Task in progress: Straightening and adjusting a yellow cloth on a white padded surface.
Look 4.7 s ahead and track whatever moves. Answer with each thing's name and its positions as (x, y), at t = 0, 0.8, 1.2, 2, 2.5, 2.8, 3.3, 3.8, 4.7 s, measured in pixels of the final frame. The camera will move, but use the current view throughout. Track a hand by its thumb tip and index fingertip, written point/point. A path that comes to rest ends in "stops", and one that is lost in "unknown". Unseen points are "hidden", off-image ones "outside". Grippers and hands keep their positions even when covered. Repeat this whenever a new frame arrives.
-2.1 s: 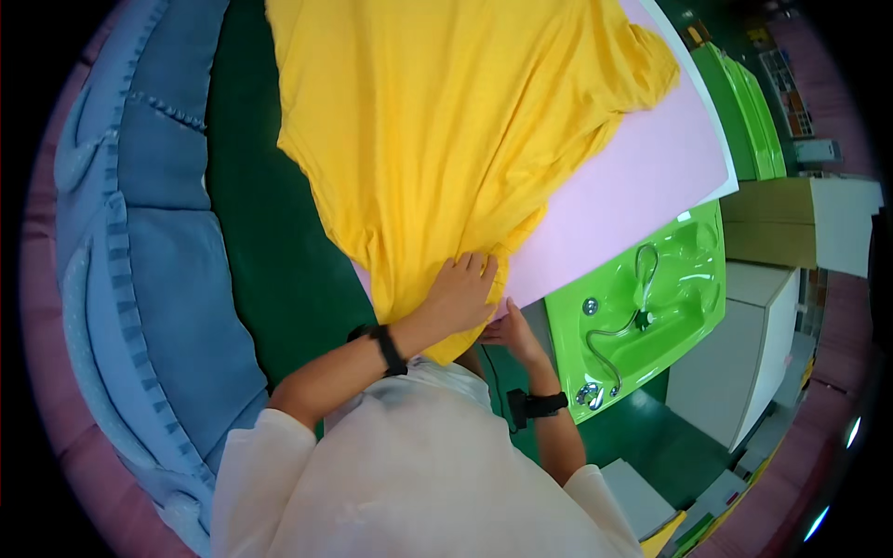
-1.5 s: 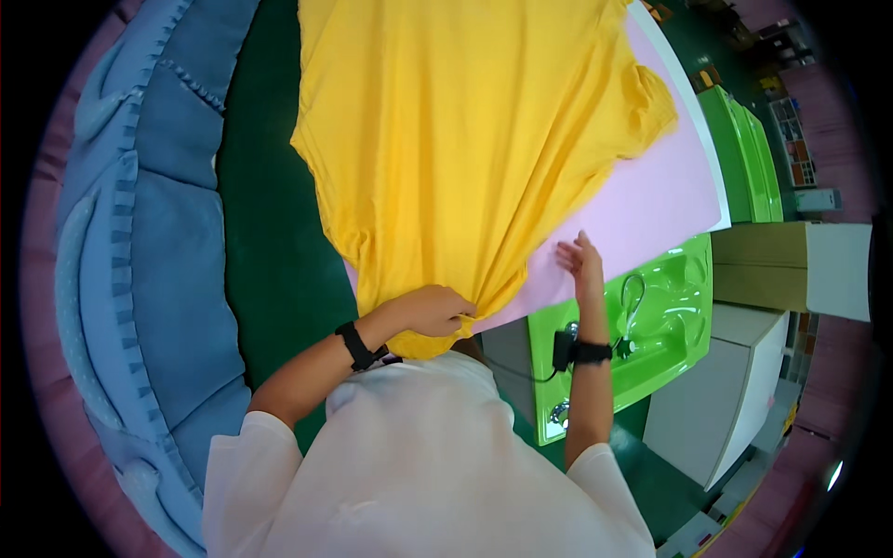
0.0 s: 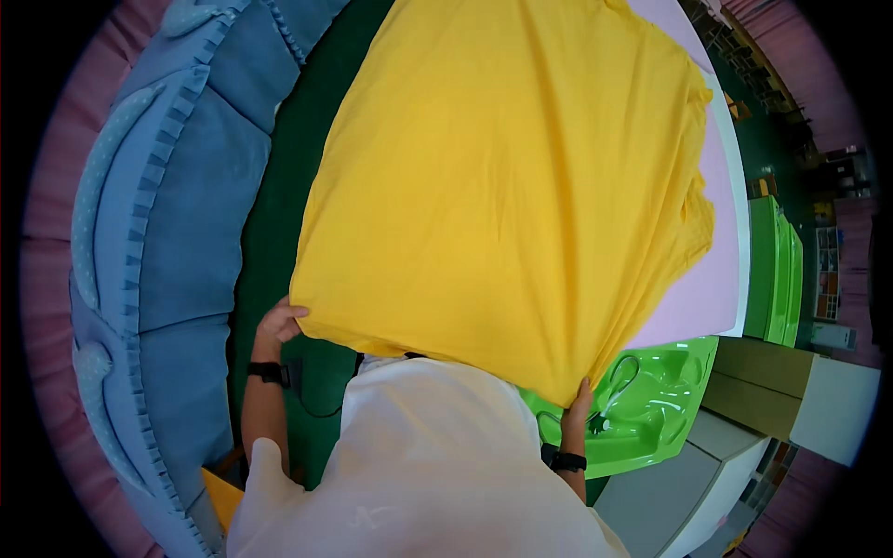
yellow ruffled cloth cover: (509, 174) (528, 164) (530, 167) (529, 184) (540, 198) (539, 206) (521, 185) (538, 174) (553, 183)
pink foam mat: (705, 286) (705, 286) (705, 286) (705, 286) (727, 265) (739, 274) (710, 335) (691, 324) (716, 324)
left hand: (308, 312)/(321, 288) (373, 355)/(369, 341) (340, 349)/(343, 332) (342, 348)/(337, 334) (372, 341)/(374, 325) (361, 327)/(363, 310) (257, 233)/(258, 214) (266, 205)/(266, 192) (330, 270)/(338, 270)
right hand: (587, 374)/(582, 367) (633, 289)/(647, 306) (665, 316)/(660, 301) (675, 349)/(671, 345) (655, 357)/(652, 368) (631, 332)/(625, 329) (527, 382)/(519, 377) (604, 322)/(613, 331) (650, 381)/(652, 398)

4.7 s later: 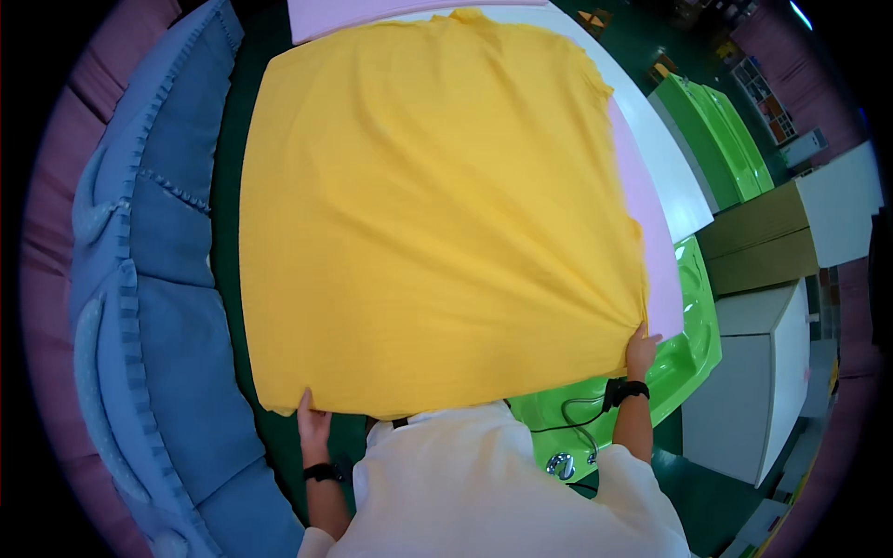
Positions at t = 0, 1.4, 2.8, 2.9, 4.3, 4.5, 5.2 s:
yellow ruffled cloth cover: (440, 209) (437, 197) (476, 196) (479, 199) (558, 248) (559, 251) (515, 222)
pink foam mat: (652, 244) (659, 312) (646, 329) (646, 329) (683, 313) (684, 308) (642, 308)
left hand: (305, 387)/(314, 382) (211, 246)/(231, 213) (405, 371)/(402, 368) (407, 372)/(404, 368) (435, 360)/(433, 365) (437, 360)/(434, 362) (422, 367)/(420, 354)
right hand: (643, 320)/(656, 332) (597, 408)/(585, 397) (581, 401)/(582, 391) (586, 404)/(588, 394) (575, 455)/(580, 458) (594, 412)/(606, 413) (522, 409)/(523, 413)

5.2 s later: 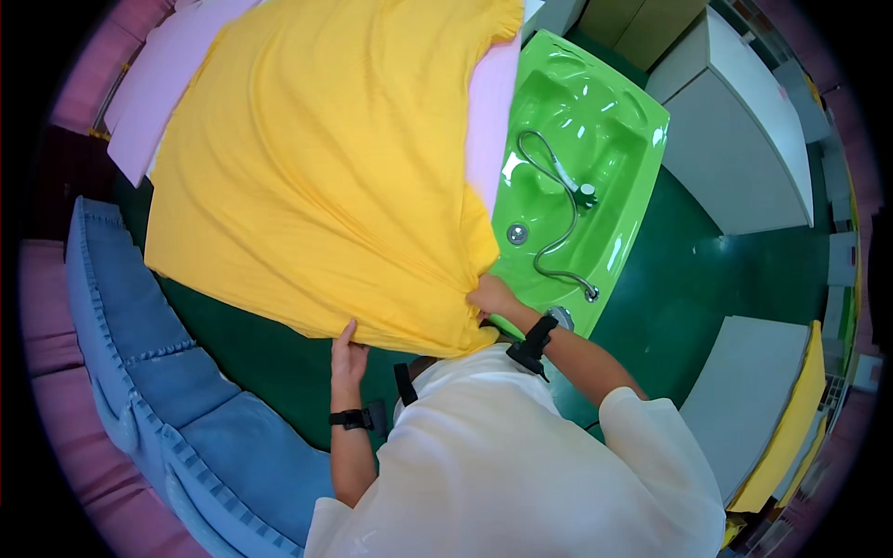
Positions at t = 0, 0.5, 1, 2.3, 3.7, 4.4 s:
yellow ruffled cloth cover: (328, 153) (305, 193) (277, 195) (291, 194) (311, 158) (352, 150)
pink foam mat: (488, 119) (435, 172) (392, 229) (454, 114) (476, 227) (485, 224)
left hand: (353, 319)/(351, 309) (297, 353)/(293, 348) (282, 363)/(263, 369) (331, 387)/(324, 390) (229, 353)/(214, 352) (382, 306)/(374, 298)
right hand: (472, 292)/(480, 295) (421, 328)/(428, 327) (387, 148)/(379, 152) (470, 138)/(495, 124) (521, 195)/(529, 215) (547, 192)/(548, 199)

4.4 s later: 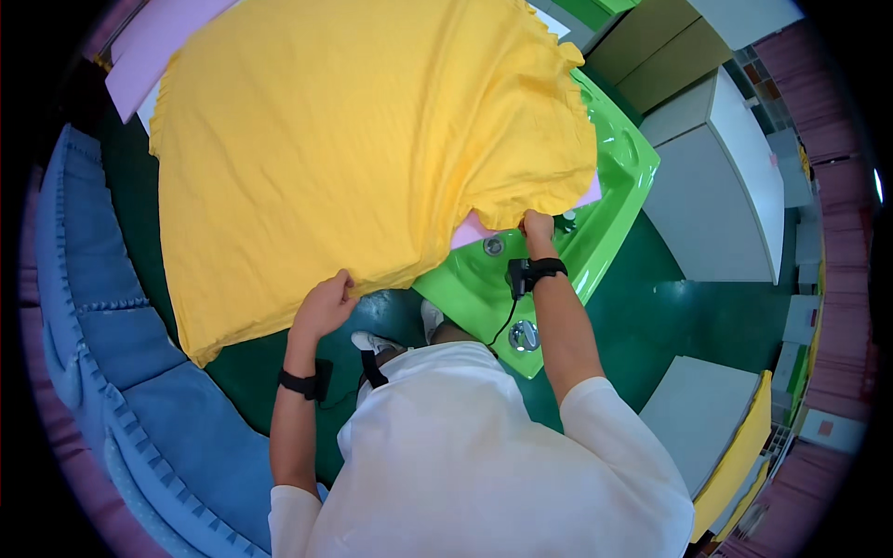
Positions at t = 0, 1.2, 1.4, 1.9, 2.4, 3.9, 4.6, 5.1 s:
yellow ruffled cloth cover: (349, 133) (372, 142) (371, 150) (375, 141) (365, 153) (359, 166) (357, 165) (340, 159)
pink foam mat: (470, 230) (613, 205) (587, 243) hidden hidden hidden hidden hidden
left hand: (354, 296)/(347, 287) (293, 300)/(303, 301) (277, 301)/(289, 303) (303, 303)/(320, 314) (314, 320)/(330, 326) (302, 297)/(311, 288) (273, 298)/(283, 288) (282, 300)/(293, 291)
right hand: (527, 210)/(526, 216) (522, 220)/(518, 223) (492, 259)/(486, 268) (541, 212)/(566, 207) (573, 228)/(573, 231) (550, 287)/(539, 284) (530, 286)/(515, 280) (531, 260)/(526, 265)

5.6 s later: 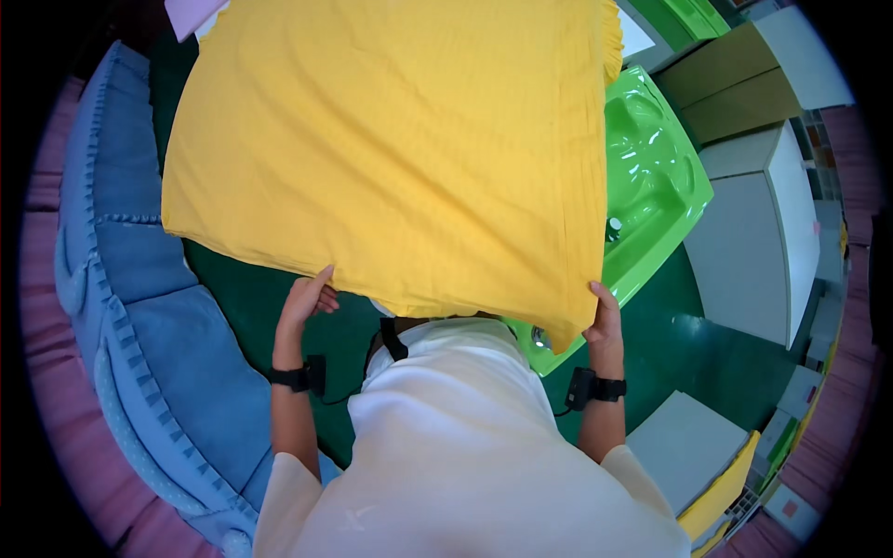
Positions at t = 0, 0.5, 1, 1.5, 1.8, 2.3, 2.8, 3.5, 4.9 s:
yellow ruffled cloth cover: (405, 133) (378, 136) (340, 117) (337, 84) (334, 77) (291, 41) (298, 13) (321, 9) outside
left hand: (333, 270)/(334, 284) (250, 253)/(241, 252) (211, 232)/(212, 230) (180, 217)/(189, 221) (183, 197)/(194, 202) (155, 123)/(166, 117) (180, 47)/(193, 40) (210, 51)/(215, 57) (211, 37)/(219, 33)
right hand: (590, 283)/(573, 272) (565, 309)/(566, 291) (539, 310)/(527, 312) (510, 285)/(506, 275) (474, 288)/(471, 277) (379, 281)/(391, 268) (381, 263)/(397, 241) (321, 189)/(317, 199) (239, 69)/(253, 62)

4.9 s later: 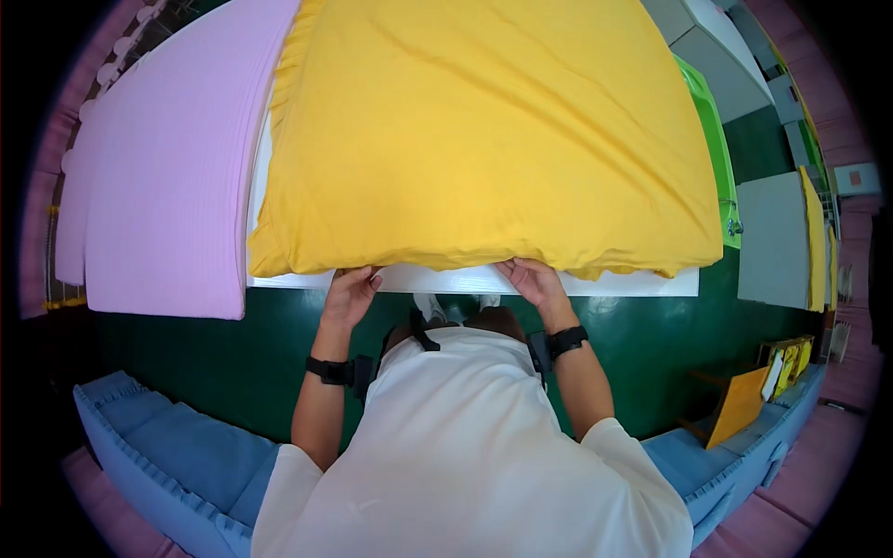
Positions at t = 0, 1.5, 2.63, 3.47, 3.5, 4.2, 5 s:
yellow ruffled cloth cover: (474, 119) (484, 118) (529, 154) (538, 146) (537, 145) (524, 141) (534, 150)
left hand: (363, 259)/(365, 245) (366, 226)/(375, 217) (343, 232)/(355, 223) (379, 250)/(391, 245) (387, 251)/(399, 250) (472, 259)/(474, 254) (483, 261)/(495, 256)
right hand: (517, 253)/(507, 234) (522, 224)/(498, 217) (576, 255)/(569, 246) (601, 254)/(585, 239) (594, 250)/(579, 237) (584, 238)/(575, 238) (584, 235)/(572, 232)

